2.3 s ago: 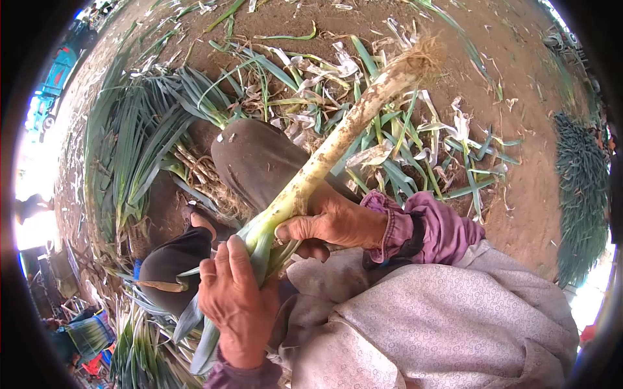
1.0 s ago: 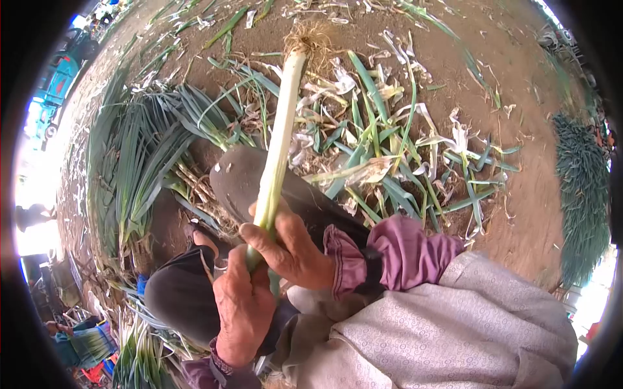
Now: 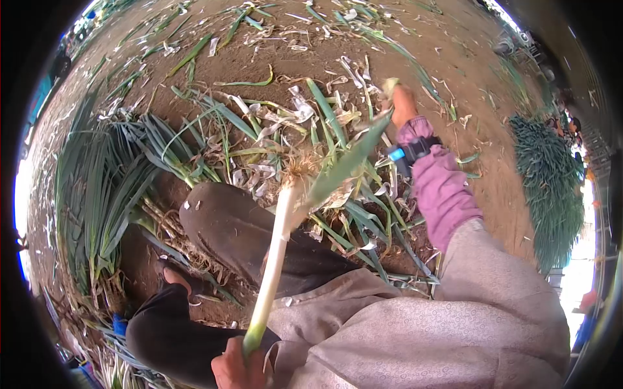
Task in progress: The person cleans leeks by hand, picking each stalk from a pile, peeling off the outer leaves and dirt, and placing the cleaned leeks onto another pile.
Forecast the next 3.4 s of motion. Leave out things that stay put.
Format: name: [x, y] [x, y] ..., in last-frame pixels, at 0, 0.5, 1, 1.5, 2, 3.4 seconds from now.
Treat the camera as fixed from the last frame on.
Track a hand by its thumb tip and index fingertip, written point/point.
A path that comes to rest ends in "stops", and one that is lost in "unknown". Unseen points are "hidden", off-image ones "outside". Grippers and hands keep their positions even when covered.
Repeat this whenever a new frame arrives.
left hand: [256, 354]/[253, 351] [250, 341]/[235, 340] [269, 347]/[257, 336] [272, 352]/[276, 342] [269, 353]/[279, 356] [280, 346]/[288, 348]
right hand: [385, 91]/[382, 96] [288, 225]/[286, 240] [306, 215]/[304, 243] [292, 234]/[285, 233] [339, 146]/[340, 157] [315, 172]/[308, 176]

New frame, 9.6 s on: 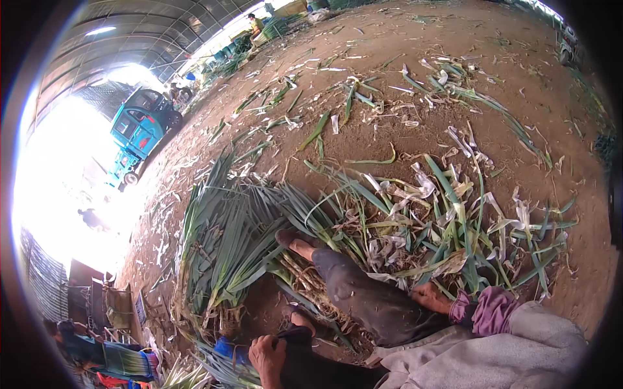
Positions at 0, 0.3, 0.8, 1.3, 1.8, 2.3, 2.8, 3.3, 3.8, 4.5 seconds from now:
left hand: [283, 342]/[276, 342] [287, 340]/[279, 340] [288, 334]/[285, 336] [293, 342]/[284, 340] [295, 342]/[286, 338] [294, 337]/[290, 339] [291, 341]/[286, 340] unknown
right hand: [410, 297]/[415, 298] [403, 298]/[405, 300] [419, 299]/[426, 304] [402, 298]/[401, 299] [413, 297]/[415, 302] [396, 293]/[395, 297] [406, 290]/[411, 302] [400, 291]/[410, 295] [400, 292]/[410, 294] [392, 288]/[390, 299]

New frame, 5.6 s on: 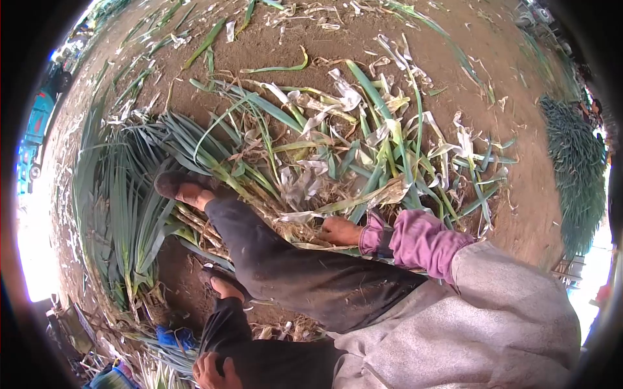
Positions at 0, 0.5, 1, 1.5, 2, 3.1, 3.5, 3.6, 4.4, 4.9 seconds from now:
leek with long slender stalk: [232, 181] [223, 180] [230, 146] [311, 134] [393, 158] [364, 328] [435, 363] [441, 357] [254, 360] [368, 365]
leek with fanned blue-green leaves: [243, 173] [238, 173] [235, 152] [305, 147] [325, 176] [340, 183] stops
left hand: [226, 361]/[217, 353] [218, 353]/[207, 345] [208, 350]/[198, 342] [221, 361]/[212, 352] [241, 336]/[226, 333] [306, 384]/outside outside/[379, 388] outside outside outside
right hand: [314, 236]/[325, 240] [279, 208]/[277, 190] [285, 169]/[292, 148] [357, 196]/[367, 190] [444, 220]/[442, 220] [412, 324]/[398, 293] [377, 363]/[354, 341] [376, 362]/[346, 338] [394, 297]/[384, 279] [356, 383]/[334, 373]

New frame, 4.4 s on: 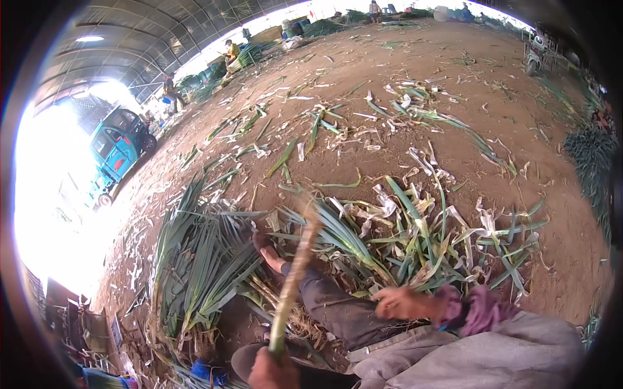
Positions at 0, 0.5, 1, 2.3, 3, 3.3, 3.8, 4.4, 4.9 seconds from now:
leek with long slender stalk: [285, 306] [339, 315] [324, 321] [315, 318] [316, 316] [316, 321] [316, 310] [316, 305] [323, 307]
left hand: [280, 355]/[273, 354] [329, 385]/[321, 372] [330, 378]/[327, 369] [319, 361]/[321, 360] [343, 361]/[343, 359] [332, 368]/[342, 362] [322, 362]/[327, 354] stops
right hand: [384, 316]/[380, 307] [339, 356]/[329, 353] [333, 364]/[323, 363] [349, 319]/[346, 321] [330, 335]/[331, 331] [326, 338]/[330, 334] [326, 347]/[334, 339] [321, 352]/[324, 349] [328, 352]/[329, 346]

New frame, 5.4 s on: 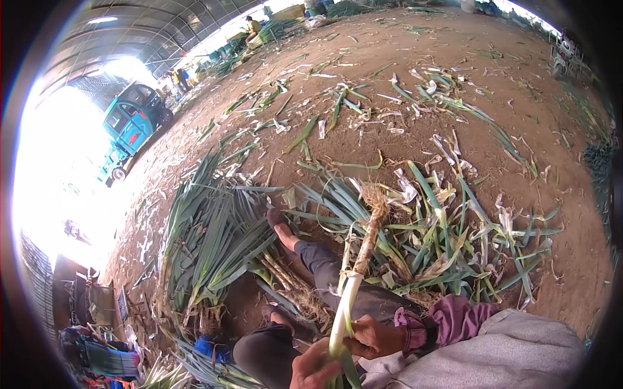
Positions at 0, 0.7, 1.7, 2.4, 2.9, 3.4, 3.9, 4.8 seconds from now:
leek with long slender stalk: [345, 309] [370, 337] [314, 327] [354, 345] [365, 346] [326, 352] outside hidden
left hand: [337, 359]/[337, 341] outside/[341, 385] [324, 368]/[317, 361] outside/[343, 379] outside/[351, 384] outside outside outside
right hand: [344, 348]/[340, 338] [460, 182]/[461, 180] [335, 322]/[333, 322] [349, 236]/[351, 246] [376, 217]/[375, 224] [375, 250]/[384, 248] [323, 280]/[327, 286] [330, 290]/[334, 293]

